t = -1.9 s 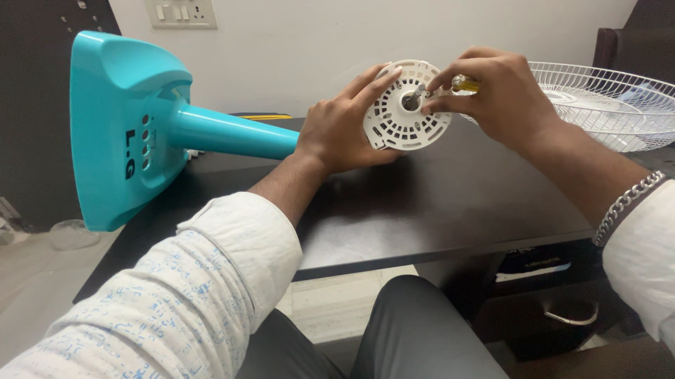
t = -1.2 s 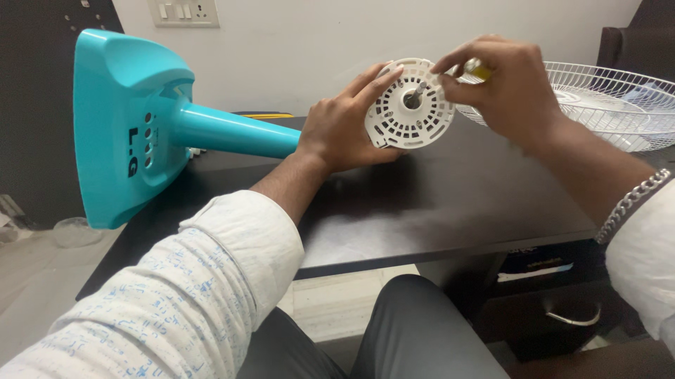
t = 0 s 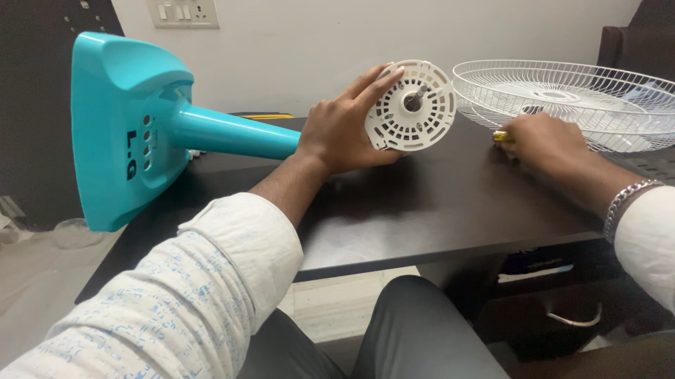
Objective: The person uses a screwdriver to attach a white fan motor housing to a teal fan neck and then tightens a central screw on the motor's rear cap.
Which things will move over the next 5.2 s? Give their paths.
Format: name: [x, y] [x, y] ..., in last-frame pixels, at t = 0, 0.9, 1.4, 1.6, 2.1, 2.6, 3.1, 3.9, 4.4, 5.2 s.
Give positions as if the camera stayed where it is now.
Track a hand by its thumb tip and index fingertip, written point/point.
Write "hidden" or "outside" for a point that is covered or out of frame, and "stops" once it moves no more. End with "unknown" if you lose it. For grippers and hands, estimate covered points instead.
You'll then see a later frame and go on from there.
yellow screwdriver: [503, 137] [496, 136] [569, 117] [545, 122] [510, 137] [508, 130] [505, 130] [506, 114] [514, 92] [477, 125]
right hand: [504, 148]/[508, 149] [480, 121]/[480, 149] [546, 102]/[533, 94] [533, 131]/[533, 134] [508, 158]/[516, 153] [499, 152]/[493, 146] [506, 149]/[501, 137] [508, 129]/[505, 123] [492, 81]/[498, 82] [446, 130]/[460, 116]

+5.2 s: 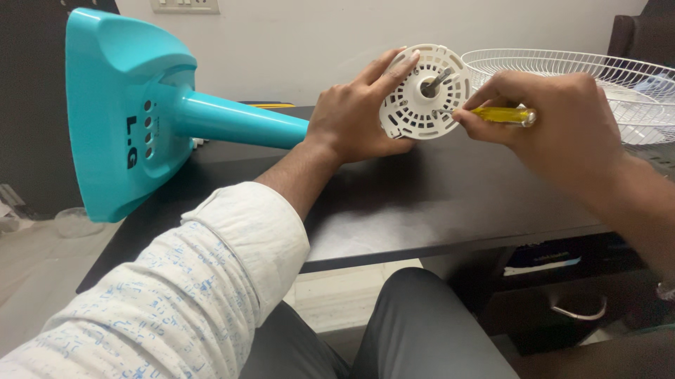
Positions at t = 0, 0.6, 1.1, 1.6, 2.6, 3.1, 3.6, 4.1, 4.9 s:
yellow screwdriver: [491, 114] [491, 116] [484, 105] [474, 96] [455, 91] stops
right hand: [459, 119]/[474, 104] [458, 123]/[472, 108] [454, 122]/[471, 97] [446, 108]/[484, 70] [452, 96]/[449, 60] [445, 111]/[452, 69] [455, 106]/[455, 63] [447, 107]/[448, 65] [459, 99]/[449, 66]

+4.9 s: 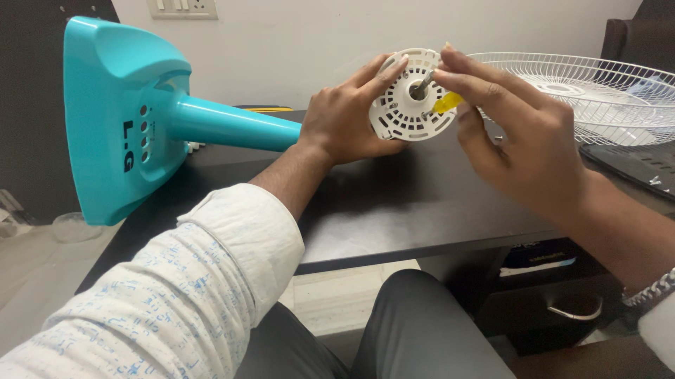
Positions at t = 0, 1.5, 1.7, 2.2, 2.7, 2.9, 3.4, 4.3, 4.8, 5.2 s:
yellow screwdriver: [447, 102] [457, 78] [456, 87] [460, 87] [451, 80] [447, 84] [455, 81] [445, 97] [448, 107] [442, 119]
left hand: [401, 142]/[404, 60] [404, 137]/[388, 37] [401, 137]/[389, 42] [399, 138]/[388, 40] [400, 138]/[390, 41] [401, 140]/[390, 41] [402, 139]/[391, 43] [403, 139]/[392, 42] [402, 139]/[393, 43] [402, 147]/[403, 51]
right hand: [450, 105]/[440, 74] [456, 80]/[467, 41] [462, 83]/[464, 58] [440, 97]/[452, 52] [441, 97]/[454, 64] [437, 92]/[447, 66] [444, 86]/[450, 62] [448, 101]/[439, 77] [447, 117]/[440, 90] [440, 131]/[436, 106]

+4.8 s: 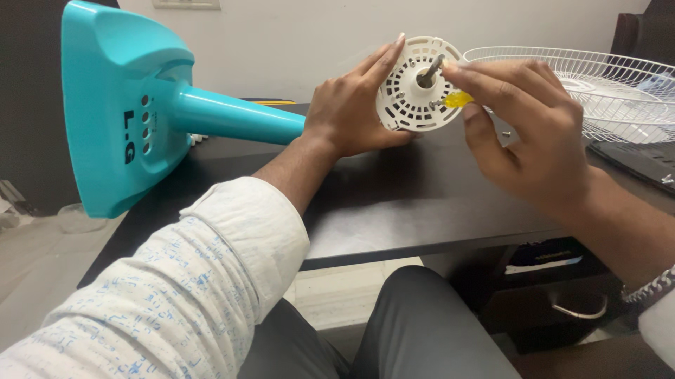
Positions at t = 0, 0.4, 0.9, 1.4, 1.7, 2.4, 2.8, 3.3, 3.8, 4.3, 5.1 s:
yellow screwdriver: [457, 100] [450, 113] [465, 114] [461, 111] [454, 104] [459, 109] [462, 105] [464, 92] [454, 98] [466, 90] [459, 100]
left hand: [408, 133]/[400, 34] [407, 142]/[410, 43] [409, 143]/[411, 42] [408, 142]/[409, 42] [407, 142]/[410, 39] [408, 142]/[410, 41] [409, 142]/[412, 43] [406, 138]/[409, 36] [407, 141]/[412, 39] stops
right hand: [455, 111]/[449, 83] [448, 125]/[445, 99] [441, 141]/[446, 123] [455, 121]/[460, 89] [447, 111]/[444, 77] [466, 114]/[457, 91] [459, 105]/[459, 77] [459, 96]/[458, 55] [455, 97]/[448, 66] [443, 98]/[452, 58] [453, 100]/[451, 68]

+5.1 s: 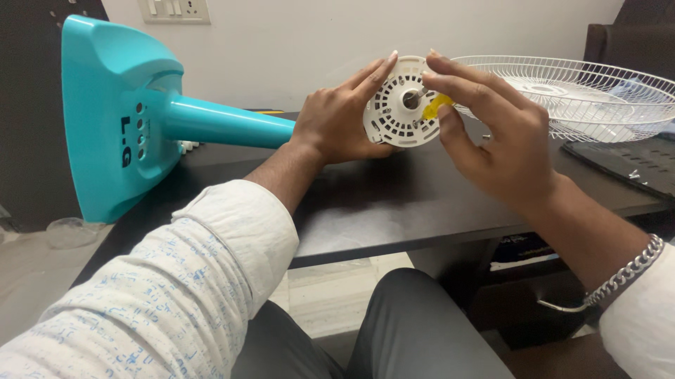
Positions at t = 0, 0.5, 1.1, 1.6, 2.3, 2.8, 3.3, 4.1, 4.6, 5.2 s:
yellow screwdriver: [437, 106] [437, 106] [504, 102] [452, 118] [439, 115] [446, 114] [439, 116] [532, 113] [518, 120] [556, 87]
small metal screw: [416, 124] [416, 124] [416, 124] [415, 126] [414, 123] [415, 123] [418, 126] [506, 129] [498, 140] [486, 138]
right hand: [432, 107]/[427, 77] [428, 105]/[426, 78] [497, 74]/[491, 60] [413, 136]/[426, 123] [410, 127]/[425, 119] [413, 128]/[425, 116] [414, 129]/[427, 118] [506, 137]/[514, 128] [501, 141]/[503, 132] [578, 47]/[549, 69]

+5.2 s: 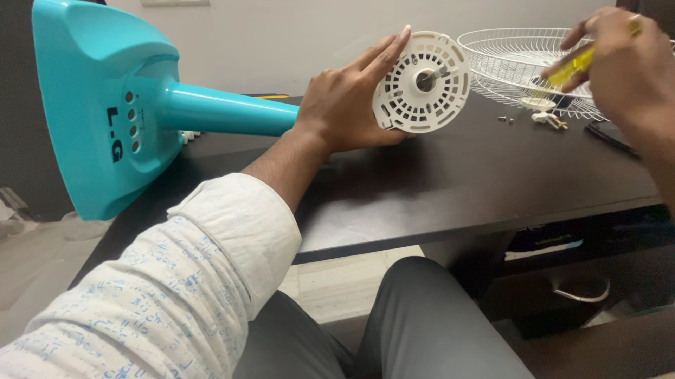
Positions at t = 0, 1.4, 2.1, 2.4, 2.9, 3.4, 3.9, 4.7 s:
yellow screwdriver: [575, 63] [446, 77] [484, 34] [487, 34] [473, 46] [469, 47] [471, 43] [465, 33]
right hand: [600, 17]/[567, 43] [420, 84]/[449, 52] [460, 47]/[476, 33] [466, 42]/[475, 34] [448, 55]/[457, 40] [449, 67]/[453, 46] [449, 66]/[455, 44] [436, 44]/[457, 21]

